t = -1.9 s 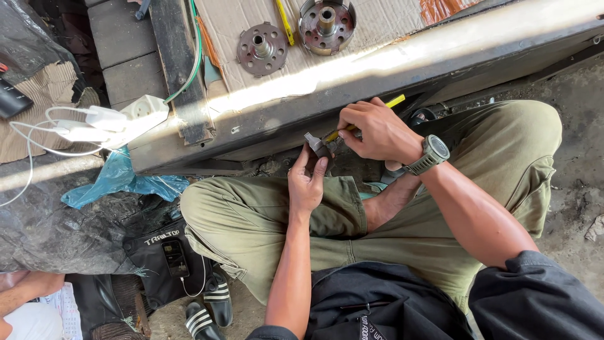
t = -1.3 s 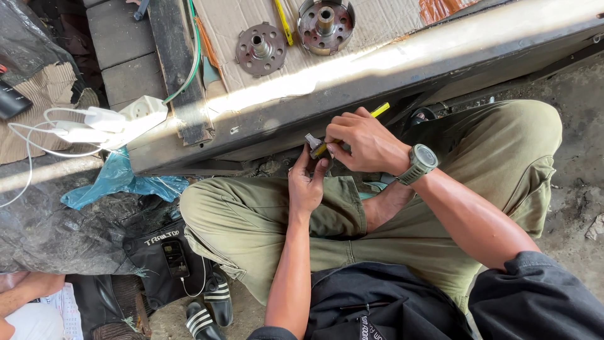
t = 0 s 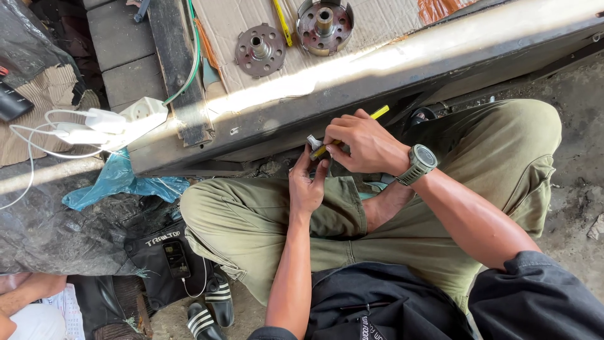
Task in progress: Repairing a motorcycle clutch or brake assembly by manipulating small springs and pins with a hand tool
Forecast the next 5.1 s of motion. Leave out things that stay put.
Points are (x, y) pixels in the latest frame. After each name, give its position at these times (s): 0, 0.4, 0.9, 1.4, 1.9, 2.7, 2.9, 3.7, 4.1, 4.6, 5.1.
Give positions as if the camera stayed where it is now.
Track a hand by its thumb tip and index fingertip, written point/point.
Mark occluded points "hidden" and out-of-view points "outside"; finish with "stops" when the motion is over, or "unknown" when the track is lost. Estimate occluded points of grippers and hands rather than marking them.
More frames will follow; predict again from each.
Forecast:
right hand: (332, 148)/(336, 148) (334, 144)/(338, 144) (331, 146)/(335, 146) (333, 140)/(337, 141) (336, 142)/(339, 143) (333, 149)/(337, 147) (339, 137)/(343, 138) (337, 140)/(342, 141) (337, 140)/(342, 141) (333, 152)/(337, 148) (334, 151)/(336, 149)

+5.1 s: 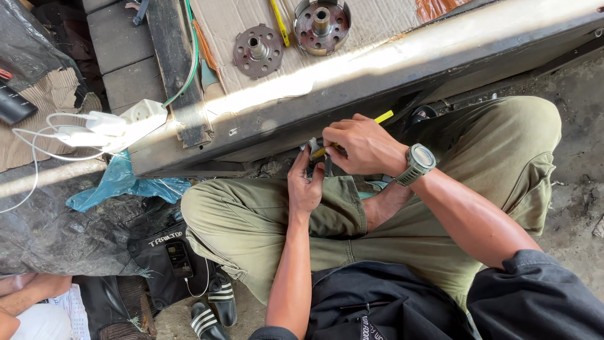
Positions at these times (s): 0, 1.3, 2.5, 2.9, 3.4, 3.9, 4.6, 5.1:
right hand: (333, 151)/(335, 148) (336, 144)/(340, 144) stops

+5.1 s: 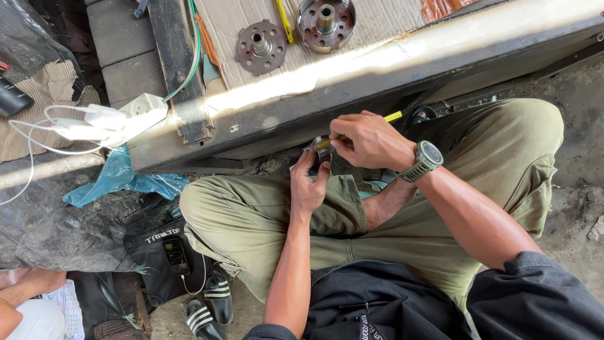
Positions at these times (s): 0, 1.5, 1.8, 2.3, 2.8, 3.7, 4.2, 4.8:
curved metal brake shoe: (322, 152) (321, 152) (322, 150) (321, 152) (323, 151) (323, 151) (325, 152) (308, 163)
left hand: (327, 162)/(329, 148) (328, 162)/(325, 145) (328, 161)/(325, 143) (327, 162)/(324, 143) (330, 164)/(330, 148) (327, 161)/(330, 148) (331, 162)/(323, 140) (298, 161)/(305, 133)
right hand: (338, 140)/(343, 143) (338, 142)/(342, 143) (340, 146)/(345, 148) (338, 142)/(343, 144) (337, 137)/(343, 138) (336, 137)/(343, 139) (340, 142)/(346, 143) (339, 124)/(340, 120)

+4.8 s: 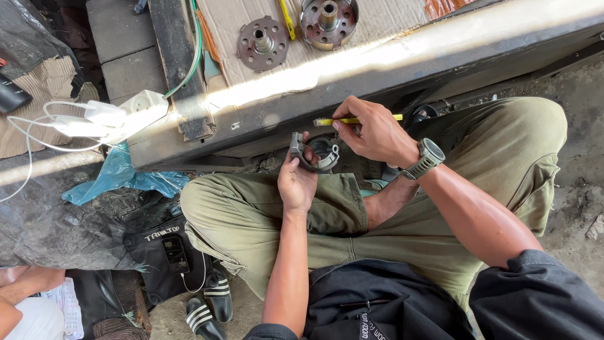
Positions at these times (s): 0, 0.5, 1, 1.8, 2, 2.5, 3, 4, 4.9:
yellow-handled small brush: (358, 120) (352, 129) (352, 129) (354, 131) (363, 120) (356, 131) (352, 137) (346, 143) (349, 138)
left hand: (298, 161)/(305, 132) (297, 158)/(300, 142) stops
right hand: (339, 123)/(340, 119) (332, 140)/(334, 135) (329, 143)/(336, 141) (329, 142)/(335, 141) (336, 128)/(342, 128) (333, 134)/(341, 130) (329, 142)/(335, 137) (323, 149)/(330, 143) (327, 142)/(332, 139)

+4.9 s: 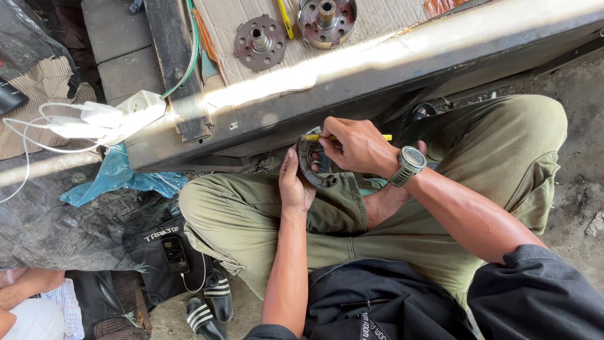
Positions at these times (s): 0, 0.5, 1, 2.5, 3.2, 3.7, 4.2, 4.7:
yellow-handled small brush: (347, 138) (349, 139) (349, 138) (338, 151) (343, 140) (345, 137) (344, 139) (343, 142)
left hand: (291, 151)/(302, 144) (290, 153)/(302, 149) (291, 154)/(302, 151) (288, 153)/(301, 154) (288, 150)/(301, 151) (293, 156)/(303, 145) (293, 152)/(303, 145) (285, 150)/(301, 157)
right hand: (326, 142)/(331, 139) (327, 142)/(332, 138) (326, 140)/(333, 137) (315, 156)/(320, 157) (321, 142)/(327, 141) (325, 139)/(330, 138) (322, 142)/(328, 141) (321, 148)/(326, 143)

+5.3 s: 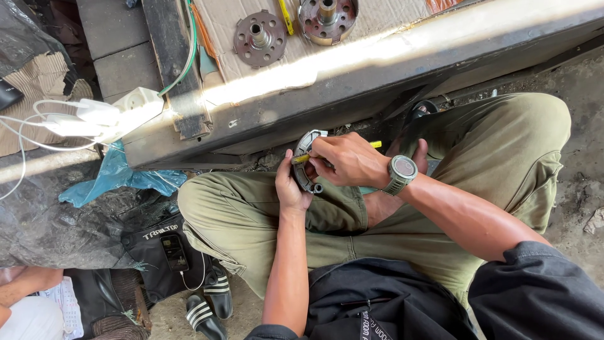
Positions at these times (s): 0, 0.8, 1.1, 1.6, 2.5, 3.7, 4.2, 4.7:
right hand: (315, 162)/(321, 157) (316, 163)/(320, 163) (316, 162)/(322, 158) (317, 161)/(321, 159) (318, 153)/(322, 147) (314, 164)/(322, 158) (316, 178)/(321, 176) (313, 172)/(321, 170)

